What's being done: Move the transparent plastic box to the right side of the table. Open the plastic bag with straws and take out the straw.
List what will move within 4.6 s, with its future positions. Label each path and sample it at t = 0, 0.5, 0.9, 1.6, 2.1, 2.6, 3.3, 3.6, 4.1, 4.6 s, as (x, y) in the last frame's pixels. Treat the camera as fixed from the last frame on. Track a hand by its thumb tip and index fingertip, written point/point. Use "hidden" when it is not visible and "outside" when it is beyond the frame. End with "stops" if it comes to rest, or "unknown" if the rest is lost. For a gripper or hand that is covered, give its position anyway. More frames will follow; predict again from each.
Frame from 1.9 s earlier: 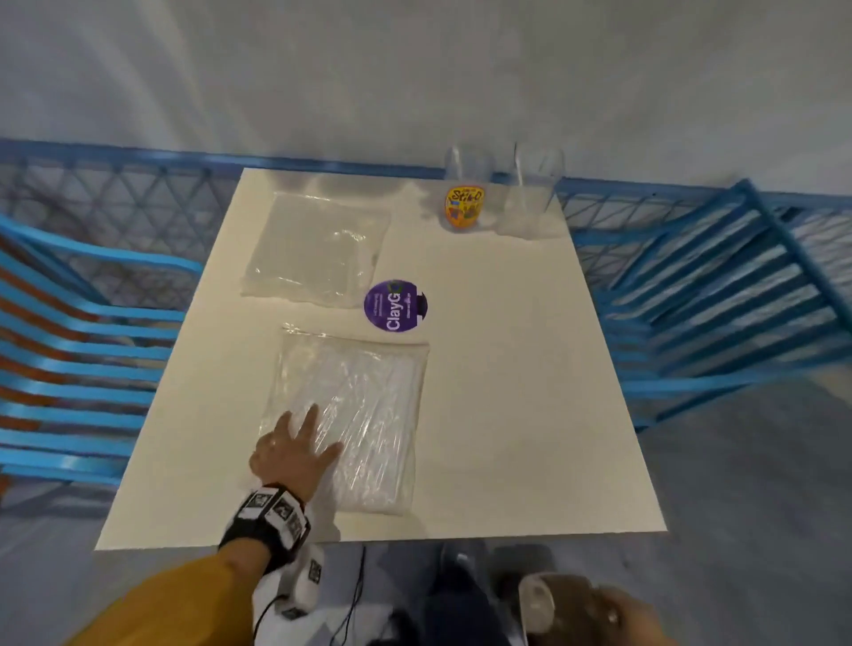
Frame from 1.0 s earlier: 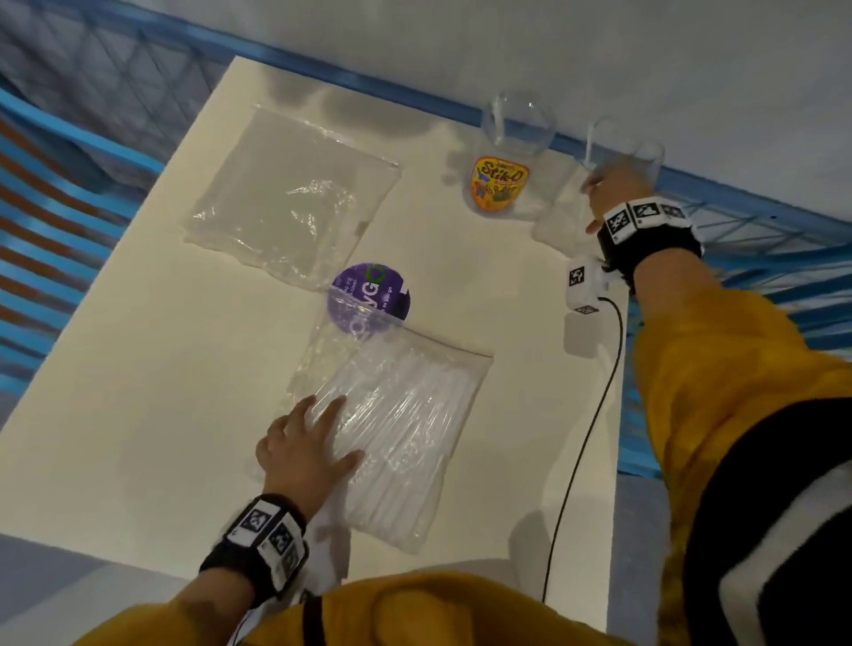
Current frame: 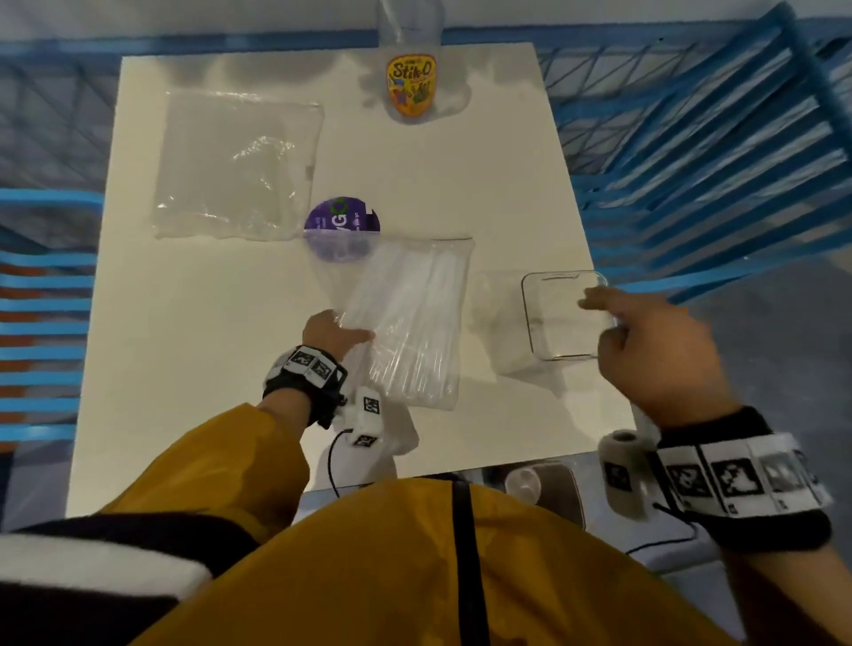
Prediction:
transparent square plastic box: (543, 320) (561, 315) stops
zip bag for white straws: (397, 317) (317, 342) (257, 314) (323, 350) (366, 376) (410, 415) (403, 421) (396, 429) (398, 431) (391, 441)
large bundle of white wrapped straws: (410, 324) (341, 360) (325, 393) (339, 419) (374, 434) (418, 464) (423, 481) (414, 485) (414, 481) (408, 490)
left hand: (373, 333)/(343, 324) (318, 378)/(258, 332) (311, 323)/(309, 327) (296, 334)/(310, 335) (317, 355)/(323, 380) (385, 395)/(391, 372) (376, 406)/(376, 419) (367, 412)/(368, 421) (353, 404)/(356, 406) (339, 402)/(356, 392)
right hand: (615, 327)/(583, 293) (361, 324)/(369, 288) (306, 325)/(291, 321) (334, 323)/(319, 325) (365, 361)/(396, 362) (397, 379)/(403, 352) (389, 405)/(407, 372) (381, 406)/(402, 381) (366, 419)/(371, 408) (348, 399)/(372, 377)

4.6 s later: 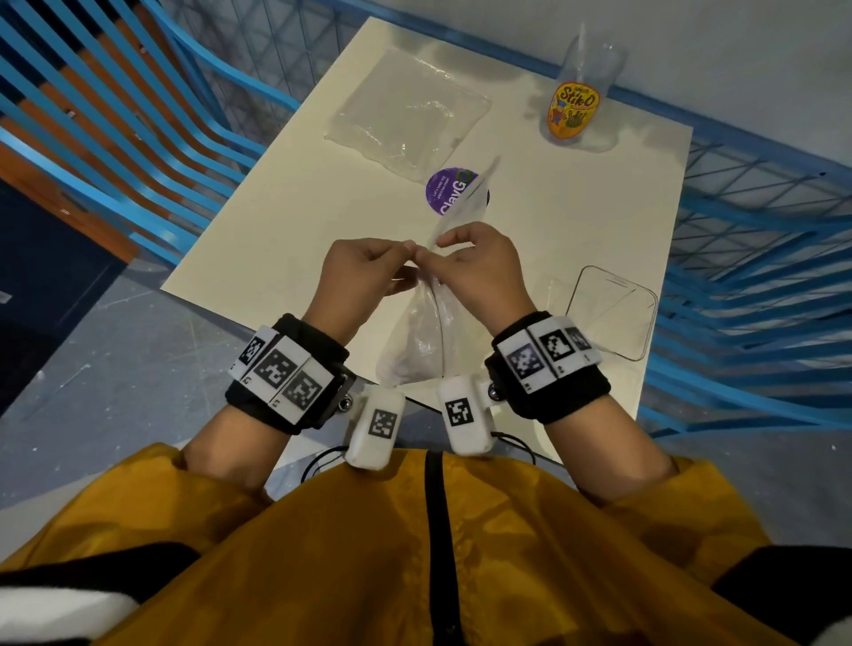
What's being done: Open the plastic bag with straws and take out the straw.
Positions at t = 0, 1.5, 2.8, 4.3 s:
zip bag for white straws: (426, 300) (419, 285) (395, 258) (448, 275)
large bundle of white wrapped straws: (418, 344) (399, 291) (395, 252) (451, 246)
left hand: (407, 245)/(422, 249) (337, 215)/(358, 218) (347, 282)/(353, 217) (442, 286)/(442, 268)
right hand: (415, 245)/(438, 246) (532, 250)/(544, 265) (455, 280)/(429, 239) (443, 261)/(470, 226)

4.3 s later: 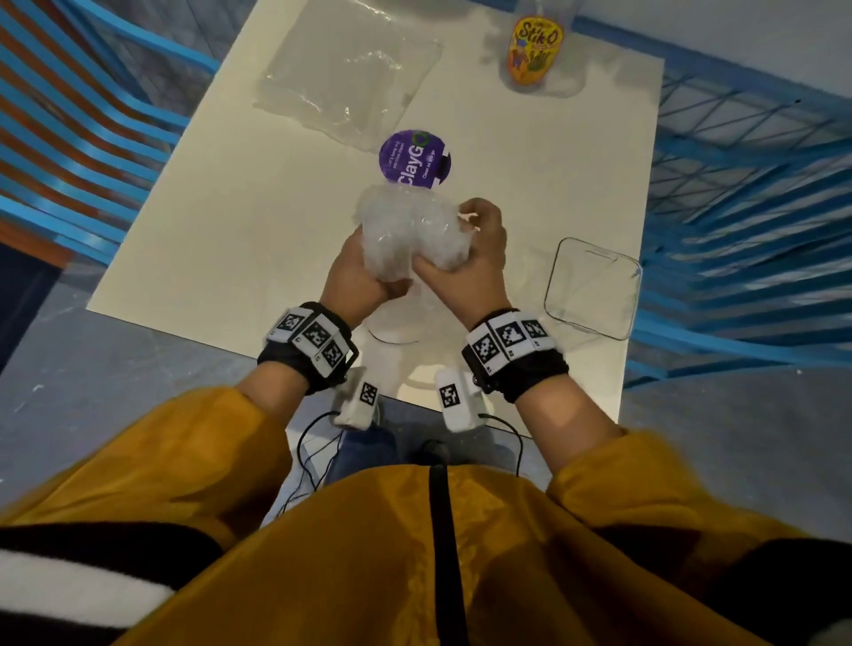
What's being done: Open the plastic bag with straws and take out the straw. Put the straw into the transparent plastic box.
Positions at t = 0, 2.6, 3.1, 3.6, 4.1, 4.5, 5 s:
zip bag for white straws: (410, 266) (372, 295) (382, 305) (396, 290) (412, 273) (409, 278) (416, 287)
large bundle of white wrapped straws: (410, 233) (377, 282) (418, 238) (518, 192) outside (727, 232) (596, 256)
small bunch of white wrapped straws: hidden hidden (352, 260) (349, 253) (365, 239) (362, 253) (374, 264)
left hand: (406, 276)/(404, 256) (373, 323)/(344, 290) (410, 314)/(389, 259) (390, 269)/(383, 268) (402, 256)/(395, 253) (400, 264)/(398, 261) (416, 278)/(409, 268)
right hand: (401, 256)/(427, 213) (344, 330)/(359, 256) (377, 257)/(389, 237) (479, 161)/(474, 155) (798, 148)/(823, 142) (677, 208)/(683, 205) (587, 312)/(653, 235)

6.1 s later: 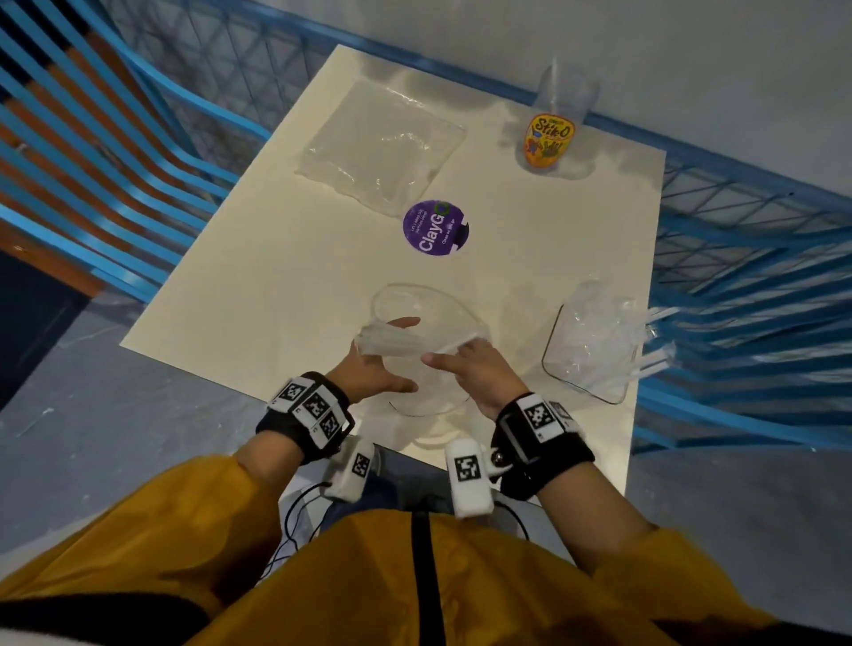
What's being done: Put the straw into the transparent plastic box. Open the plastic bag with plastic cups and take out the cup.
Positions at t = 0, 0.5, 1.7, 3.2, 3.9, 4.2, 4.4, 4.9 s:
transparent square plastic box: (580, 356) (580, 356) (580, 356) (580, 356) (585, 366) (614, 400) (610, 398) (608, 395)
zip bag for white straws: (423, 346) (417, 339) (370, 328) (368, 326) (315, 288) (267, 275) (257, 277) (259, 273)
large bundle of white wrapped straws: (599, 336) (599, 336) (599, 336) (599, 336) (622, 351) (680, 396) (671, 390) (675, 391)
small bunch of white wrapped straws: (406, 341) (398, 334) (821, 326) hidden hidden hidden hidden hidden
left hand: (416, 390)/(415, 326) (400, 381)/(407, 353) (473, 384)/(454, 330) (577, 403)/(546, 280) (295, 326)/(333, 283) (246, 314)/(273, 266) (276, 318)/(290, 273) (434, 236)/(432, 198)
right hand: (418, 359)/(435, 348) (386, 351)/(387, 311) (766, 298)/(771, 304) (600, 394)/(661, 356) (535, 366)/(608, 404) (582, 403)/(654, 438) (562, 402)/(643, 468) (493, 211)/(549, 227)

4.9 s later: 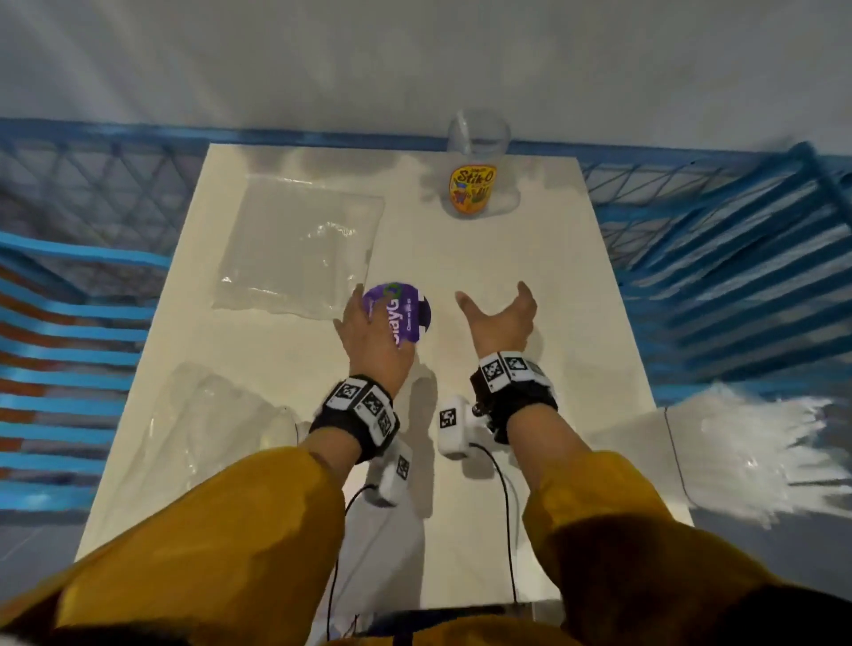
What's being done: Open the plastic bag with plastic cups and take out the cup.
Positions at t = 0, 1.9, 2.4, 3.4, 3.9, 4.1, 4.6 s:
zip bag for clear straws: (301, 248) (401, 501) (384, 593) (412, 581) (395, 591) (397, 585) (388, 548)
bundle of clear wrapped straws: (298, 254) (394, 509) (389, 610) (414, 610) (406, 606) (403, 591) (389, 551)
left hand: (405, 340)/(386, 297) (334, 587)/(321, 602) (369, 558)/(378, 562) (421, 574)/(426, 580) (235, 586)/(222, 597) (259, 596)/(297, 587) outside/(309, 549)
right hand: (459, 294)/(518, 287) (470, 544)/(458, 577) (400, 590)/(429, 612) (430, 580)/(436, 610) (535, 522)/(577, 560) (515, 558)/(526, 563) (462, 559)/(453, 443)

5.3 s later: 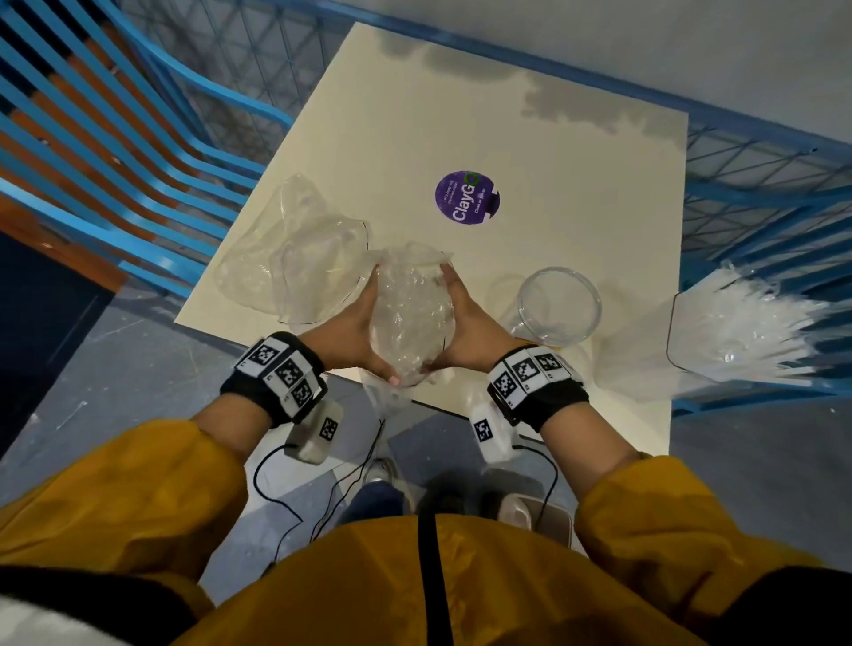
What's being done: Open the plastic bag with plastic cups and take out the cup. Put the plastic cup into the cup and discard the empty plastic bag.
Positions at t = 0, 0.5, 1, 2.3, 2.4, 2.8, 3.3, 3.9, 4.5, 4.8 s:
zip bag for clear straws: (410, 317) (422, 307) (419, 314) (435, 290) (435, 299) (434, 288) (433, 289) (439, 292) (420, 287) (402, 285)
bundle of clear wrapped straws: (411, 313) (427, 312) (430, 313) (574, 181) (630, 161) (692, 210) (682, 215) (653, 248) (572, 254) (573, 264)
left hand: (405, 382)/(383, 265) (414, 365)/(391, 229) (421, 357)/(402, 308) (436, 312)/(402, 266) (434, 313)/(399, 267) (428, 313)/(395, 271) (426, 316)/(390, 273) (430, 317)/(390, 275) (420, 310)/(380, 273) (401, 307)/(363, 272)
right hand: (414, 373)/(443, 264) (434, 355)/(430, 267) (448, 342)/(454, 297) (524, 183)/(563, 151) (585, 157)/(617, 125) (672, 190)/(719, 166) (664, 189)/(718, 169) (637, 215)/(699, 192) (532, 251)/(595, 235) (578, 245)/(678, 211)

